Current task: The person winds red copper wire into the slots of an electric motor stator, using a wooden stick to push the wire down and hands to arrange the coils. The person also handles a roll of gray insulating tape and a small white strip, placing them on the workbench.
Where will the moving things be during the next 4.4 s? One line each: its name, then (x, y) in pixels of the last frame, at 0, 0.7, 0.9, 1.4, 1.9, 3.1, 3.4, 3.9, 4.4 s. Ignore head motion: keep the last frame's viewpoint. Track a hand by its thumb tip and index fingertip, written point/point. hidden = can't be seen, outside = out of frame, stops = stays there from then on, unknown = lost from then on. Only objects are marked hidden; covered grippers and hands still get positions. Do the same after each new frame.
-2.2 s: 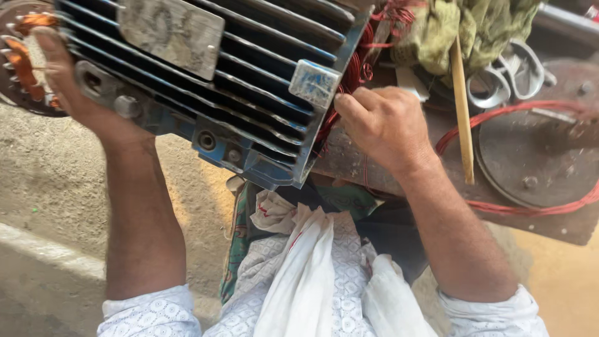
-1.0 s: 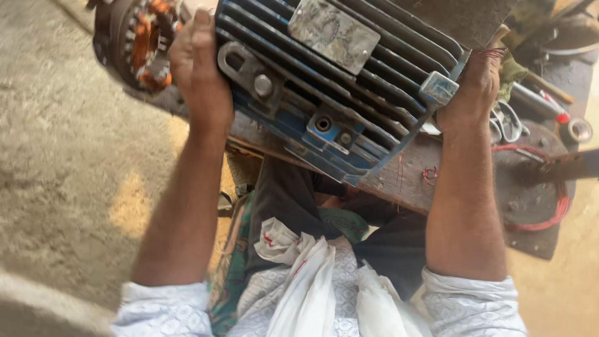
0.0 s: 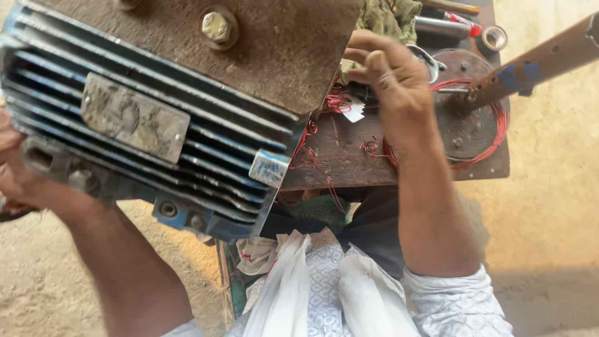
blue finned electric motor stator: (159, 117) (176, 107) (183, 108) (202, 149) stops
black-handled pliers: hidden hidden (373, 86) (400, 116) (342, 152) (326, 109) (329, 111) (325, 110) (348, 129)
left hand: (13, 129)/(37, 141) outside/(11, 97) outside/(1, 95) (151, 247)/(155, 239) (328, 194)/(311, 175) (354, 174)/(298, 125) (355, 173)/(307, 125) (354, 173)/(310, 126) (345, 179)/(320, 142)
right hand: (371, 57)/(355, 43) (371, 92)/(364, 87) (371, 93)/(372, 80) (419, 108)/(396, 115) (340, 182)/(342, 158) (346, 128)/(356, 112) (330, 131)/(347, 100) (340, 130)/(350, 100) (374, 142)/(377, 118)

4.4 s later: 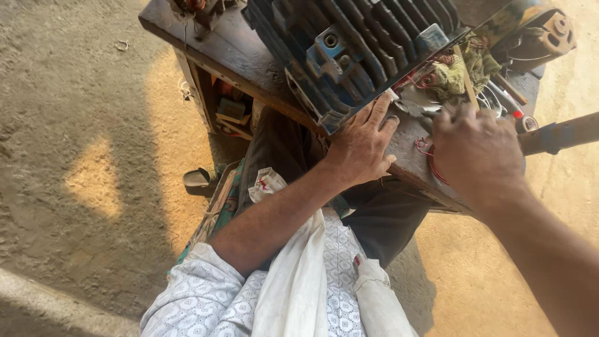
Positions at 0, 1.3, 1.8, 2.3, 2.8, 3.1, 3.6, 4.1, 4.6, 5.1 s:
black-handled pliers: (426, 114) (410, 124) (423, 125) stops
small white strip: (391, 95) (363, 168) (353, 159) (346, 166) (385, 161) (409, 132) (420, 116) stops
crumpled green cloth: (463, 68) (463, 68) (463, 68) (463, 68) (463, 68) (463, 68) (463, 68) (481, 59) (455, 65) (463, 67)
left hand: (392, 160)/(392, 118) (360, 186)/(359, 177) (358, 172)/(366, 170) (348, 176)/(354, 173) (385, 160)/(386, 135) (415, 134)/(418, 123) (404, 164)/(417, 140) (382, 166)/(391, 150) (382, 170)/(393, 153) (379, 172)/(389, 156)
right hand: (443, 130)/(452, 117) (389, 141)/(407, 139) (411, 157)/(413, 154) (403, 173)/(402, 168) (391, 173)/(400, 156) (436, 147)/(439, 141) (433, 106)/(450, 80) (493, 83)/(499, 77) (455, 41)/(463, 34) outside

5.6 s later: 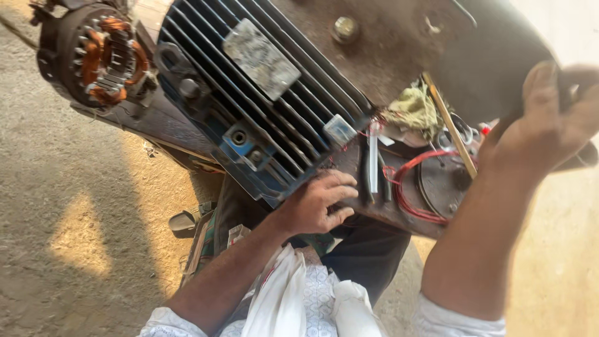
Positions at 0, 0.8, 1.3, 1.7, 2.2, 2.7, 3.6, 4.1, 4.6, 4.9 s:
rolled gray insulating sheet: (515, 66) (438, 259) (391, 237) (391, 224) (356, 207) (354, 203) (386, 210) (416, 196) (398, 192) (403, 210)
large metal scissors: (454, 134) (454, 134) (454, 134) (454, 134) (454, 134) (480, 123) (541, 98) (392, 238) (364, 270) (344, 267)
crumpled green cloth: (413, 110) (413, 110) (413, 110) (413, 110) (413, 110) (413, 110) (440, 111) (429, 134) stops
flat wooden stick: (450, 126) (450, 126) (450, 126) (450, 126) (450, 126) (450, 126) (437, 137) (481, 181) stops
left hand: (349, 214)/(354, 192) (365, 236)/(368, 203) (324, 251)/(328, 231) (318, 252)/(318, 234) (307, 231)/(299, 207) (304, 234)/(299, 212) (329, 228)/(322, 190) (360, 195)/(358, 170) (350, 186)/(348, 168) (333, 208)/(348, 192)
right hand: (541, 68)/(557, 74) (516, 260)/(518, 266) (468, 232)/(479, 225) (455, 201)/(463, 197) (489, 113)/(487, 104) (455, 141)/(448, 121) (522, 120)/(540, 103) (391, 296)/(383, 277) (352, 326)/(348, 303) (351, 334)/(345, 303)

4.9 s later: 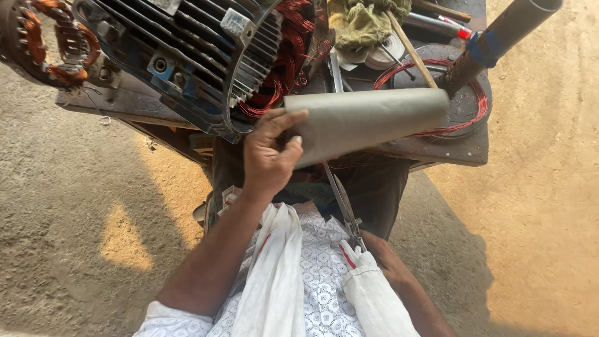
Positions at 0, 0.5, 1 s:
rolled gray insulating sheet: (365, 122) (375, 87) (383, 90)
large metal scissors: (346, 211) (354, 200) (342, 173)
left hand: (299, 138)/(304, 115) (317, 109)/(310, 87) (318, 133)/(314, 101)
right hand: (356, 265)/(351, 243) (356, 248)/(352, 233) (344, 225)/(343, 213)

